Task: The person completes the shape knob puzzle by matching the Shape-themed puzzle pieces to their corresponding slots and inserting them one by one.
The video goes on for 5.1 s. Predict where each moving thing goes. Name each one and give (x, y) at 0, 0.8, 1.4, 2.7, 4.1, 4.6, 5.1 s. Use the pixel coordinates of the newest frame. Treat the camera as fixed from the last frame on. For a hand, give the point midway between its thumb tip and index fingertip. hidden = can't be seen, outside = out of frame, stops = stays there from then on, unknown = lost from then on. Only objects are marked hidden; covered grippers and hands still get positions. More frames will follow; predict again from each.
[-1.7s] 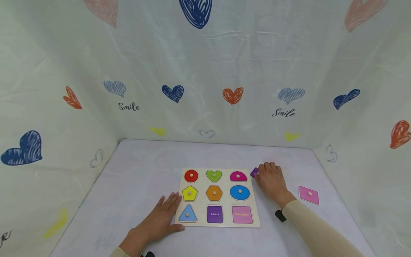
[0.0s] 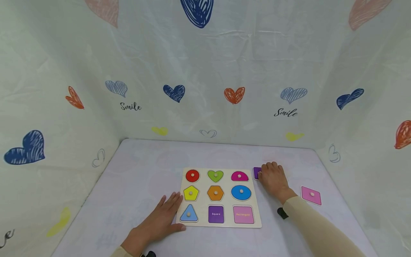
purple square puzzle piece: (260, 173) (247, 176) (235, 188) (219, 210) (215, 213) stops
right hand: (262, 174) (249, 178) (237, 189) (219, 209) (214, 214) (228, 200) (263, 188)

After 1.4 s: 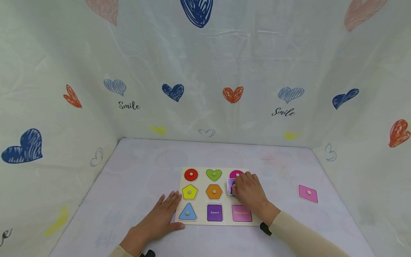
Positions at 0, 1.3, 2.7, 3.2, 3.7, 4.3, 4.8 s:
purple square puzzle piece: (234, 187) (217, 208) (214, 211) stops
right hand: (235, 187) (217, 208) (213, 213) (227, 198) (261, 187) (302, 191) (311, 196)

